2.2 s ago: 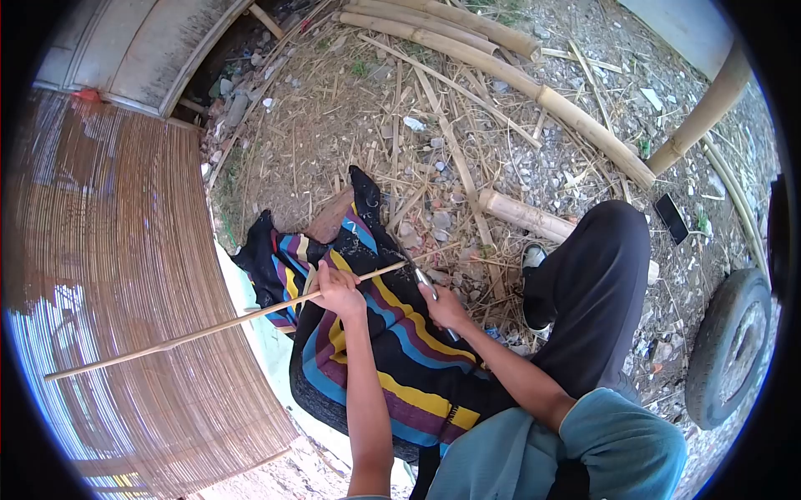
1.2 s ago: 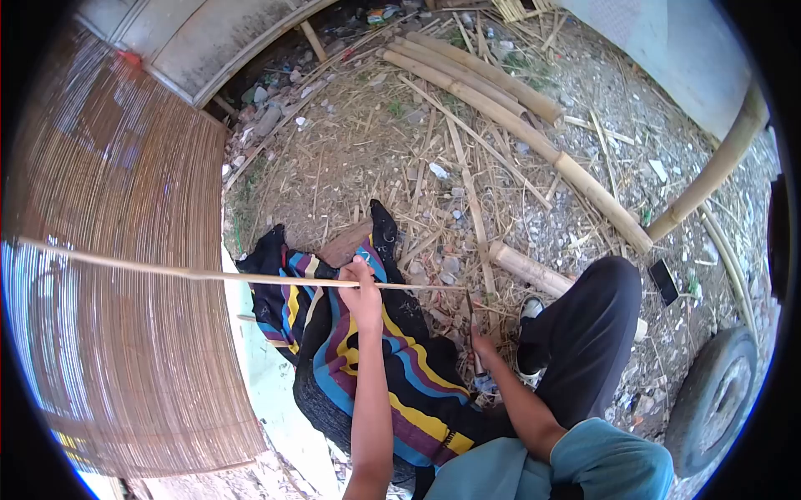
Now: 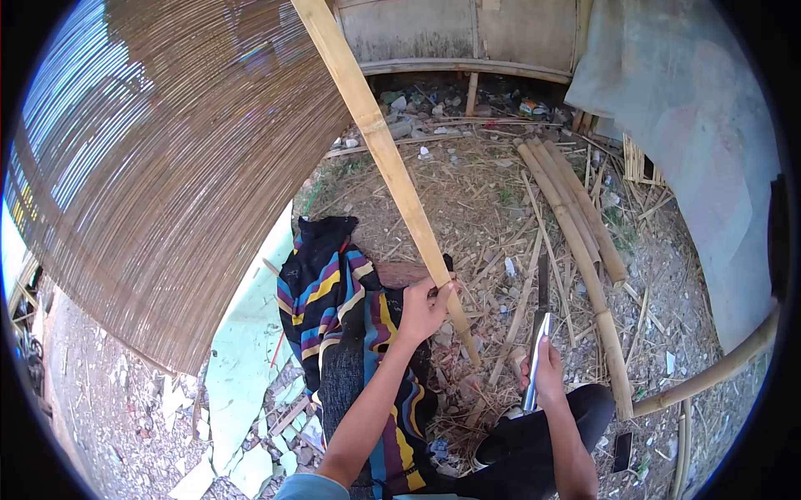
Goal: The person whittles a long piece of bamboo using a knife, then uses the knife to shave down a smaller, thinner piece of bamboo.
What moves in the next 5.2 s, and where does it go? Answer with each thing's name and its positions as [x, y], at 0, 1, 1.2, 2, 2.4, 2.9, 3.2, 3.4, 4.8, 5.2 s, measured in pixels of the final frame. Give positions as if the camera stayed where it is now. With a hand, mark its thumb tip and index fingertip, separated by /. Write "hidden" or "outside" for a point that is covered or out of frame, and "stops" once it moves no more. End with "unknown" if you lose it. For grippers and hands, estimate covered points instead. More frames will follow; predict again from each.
long flat bamboo strip: [408, 206] [433, 156] [436, 148] [429, 179] [417, 178] [422, 172] [430, 157] [441, 160] [449, 86] [486, 167]
left hand: [451, 283]/[453, 275] [455, 172]/[463, 183] [451, 150]/[461, 161] [436, 143]/[445, 151] [418, 143]/[429, 150] [412, 138]/[432, 148] [413, 102]/[431, 116] [411, 104]/[427, 113] [470, 65]/[457, 60] [512, 166]/[493, 150]
right hand: [545, 333]/[532, 352] [547, 326]/[530, 345] [541, 322]/[523, 336] [540, 327]/[524, 336] [535, 328]/[522, 339] [538, 330]/[519, 330] [536, 330]/[522, 337] [538, 329]/[526, 340] [550, 326]/[534, 336] [557, 329]/[542, 342]

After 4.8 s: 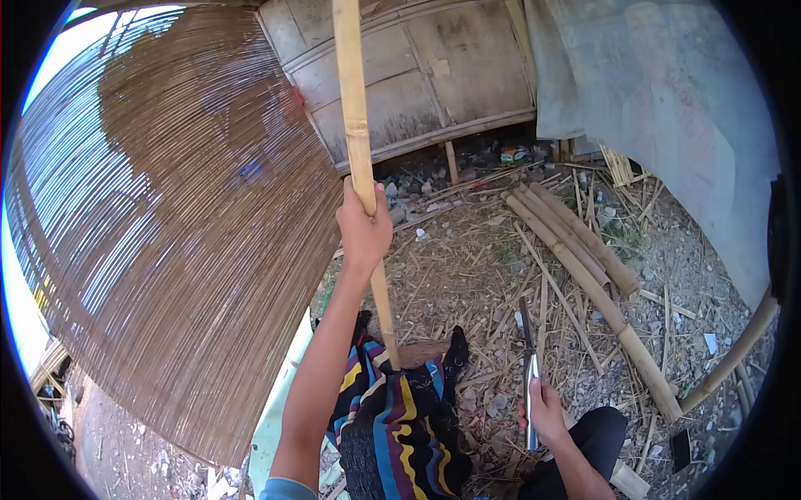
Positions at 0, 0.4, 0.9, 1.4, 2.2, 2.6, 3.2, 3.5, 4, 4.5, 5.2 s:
long flat bamboo strip: [368, 206] [415, 264] [431, 351] [462, 401] [428, 378] [453, 380] [456, 381] stops
knife with shiny metal handle: [531, 365] [537, 366] [539, 367] [502, 390] [485, 372] [473, 381] [472, 374] [472, 367] [472, 377] [495, 344] [473, 361]
left hand: [379, 182]/[369, 181] [437, 256]/[419, 247] [444, 353]/[434, 352] [473, 408]/[460, 414] [427, 362]/[441, 375] [448, 363]/[457, 389] [451, 363]/[461, 377] [457, 362]/[469, 380] [462, 366]/[474, 383] [458, 370]/[468, 394] [454, 368]/[464, 394]
right hand: [533, 375]/[523, 387] [539, 376]/[531, 391] [536, 379]/[530, 390] [508, 408]/[518, 409] [490, 386]/[504, 371] [477, 395]/[498, 375] [476, 388]/[497, 369] [467, 388]/[480, 370] [466, 382]/[488, 369] [481, 354]/[503, 348] [465, 372]/[494, 359]

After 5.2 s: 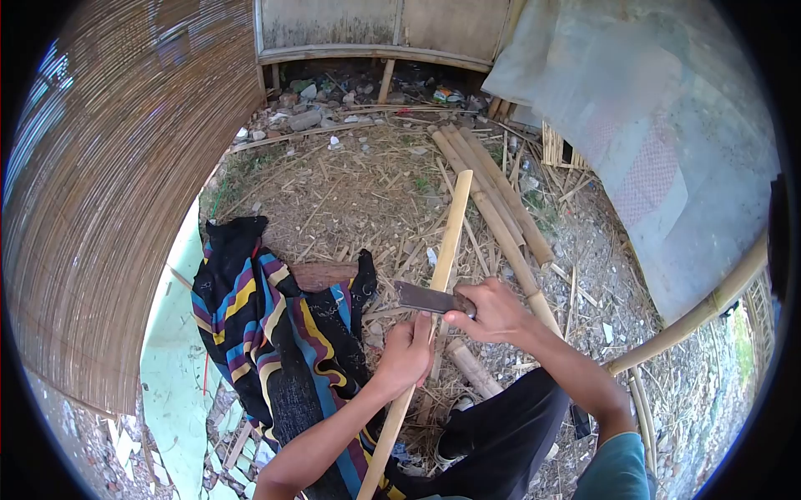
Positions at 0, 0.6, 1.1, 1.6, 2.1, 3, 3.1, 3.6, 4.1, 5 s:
long flat bamboo strip: [428, 330] [431, 325] [432, 320] [436, 321] [432, 314] [433, 327] [447, 335] [418, 313] [406, 325] [412, 345]
knife with shiny metal handle: [446, 302] [472, 253] [473, 255] [477, 243] [441, 338] [489, 231] [507, 202] [496, 300] [486, 275] [432, 327]
left hand: [425, 309]/[433, 343] [430, 313]/[438, 345] [432, 312]/[438, 341] [435, 317]/[440, 346] [425, 311]/[439, 346] [431, 321]/[434, 359] [441, 323]/[444, 358] [412, 304]/[426, 330] [416, 301]/[426, 299] [413, 309]/[423, 316]
right hand: [442, 316]/[465, 302] [469, 260]/[485, 269] [467, 262]/[486, 266] [476, 249]/[494, 255] [443, 354]/[471, 336] [484, 234]/[501, 251] [505, 208]/[520, 229] [477, 296]/[502, 299] [483, 274]/[500, 287] [434, 342]/[441, 320]

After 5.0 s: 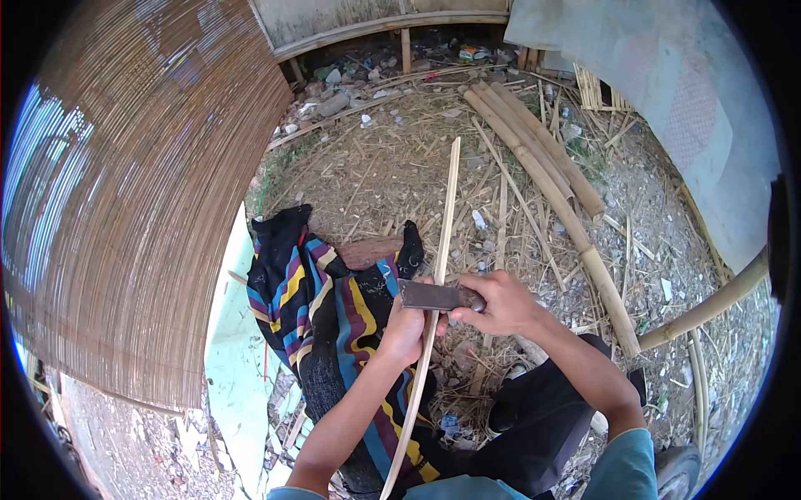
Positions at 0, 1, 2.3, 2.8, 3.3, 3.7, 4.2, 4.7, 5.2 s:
long flat bamboo strip: [433, 317] [435, 321] [443, 311] [452, 304] [507, 322] [452, 285] [431, 290] [434, 307] [436, 301]
knife with shiny metal handle: [453, 297] [445, 307] [469, 251] [481, 231] [529, 179] [517, 217] [465, 263] [461, 297] [471, 254]
left hand: [431, 280]/[443, 287] [434, 287]/[452, 289] [439, 283]/[456, 289] [448, 281]/[466, 284] [495, 326]/[501, 339] [441, 270]/[467, 275] [422, 263]/[441, 280] [424, 280]/[438, 300] [428, 276]/[444, 294]
right hand: [453, 314]/[465, 289] [448, 316]/[468, 306] [464, 255]/[487, 270] [478, 239]/[499, 244] [525, 178]/[540, 206] [513, 217]/[535, 233] [463, 275]/[483, 270] [446, 304]/[476, 290] [470, 263]/[488, 265]

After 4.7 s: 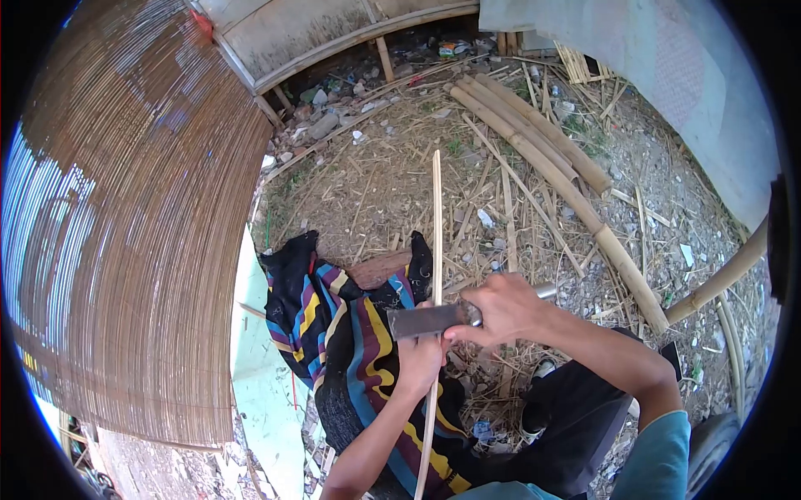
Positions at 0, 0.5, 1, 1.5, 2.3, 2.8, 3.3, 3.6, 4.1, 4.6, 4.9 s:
long flat bamboo strip: [437, 327] [439, 321] [438, 315] [482, 328] [457, 320] [453, 328] [449, 330] [445, 328] [443, 330] [438, 329] [433, 333]
knife with shiny metal handle: [463, 314] [468, 267] [466, 314] [508, 179] [508, 233] [478, 298] [479, 297] [475, 286] [476, 265] stops
left hand: [422, 301]/[441, 320] [427, 297]/[446, 312] [436, 297]/[452, 317] [468, 317]/[483, 338] [468, 301]/[464, 306] [457, 303]/[469, 309] [466, 316]/[468, 314] [461, 314]/[464, 308] [451, 312]/[456, 309] [438, 300]/[443, 288] [433, 295]/[435, 296]
right hand: [447, 325]/[480, 302] [467, 278]/[490, 274] [458, 330]/[485, 309] [508, 180]/[530, 212] [506, 237]/[520, 251] [471, 313]/[495, 299] [467, 314]/[495, 299] [470, 299]/[498, 285] [475, 271]/[494, 267] stops

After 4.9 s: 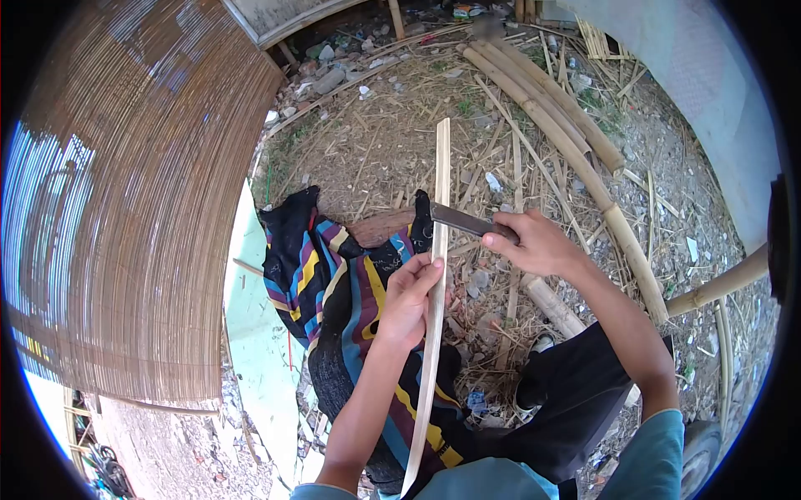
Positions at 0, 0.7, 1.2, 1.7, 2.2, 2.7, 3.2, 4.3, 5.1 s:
long flat bamboo strip: [437, 300] [424, 294] [442, 289] [461, 281] [453, 295] [438, 291] [450, 295] [450, 307] [450, 285]
knife with shiny metal handle: [486, 229] [478, 300] [480, 249] [503, 226] [502, 249] [470, 272] [476, 234] [465, 220] [460, 285]
left hand: [439, 259]/[441, 260] [413, 245]/[423, 254] [426, 258]/[441, 256] [452, 274]/[462, 264] [447, 266]/[467, 269] [430, 260]/[444, 259] [443, 267]/[469, 272] [441, 268]/[456, 285] [445, 271]/[458, 295]
right hand: [486, 237]/[499, 235] [465, 321]/[482, 290] [477, 265]/[496, 249] [495, 209]/[500, 235] [485, 214]/[501, 254] [466, 276]/[487, 275] [473, 245]/[495, 245] [460, 230]/[492, 236] [461, 301]/[490, 285]

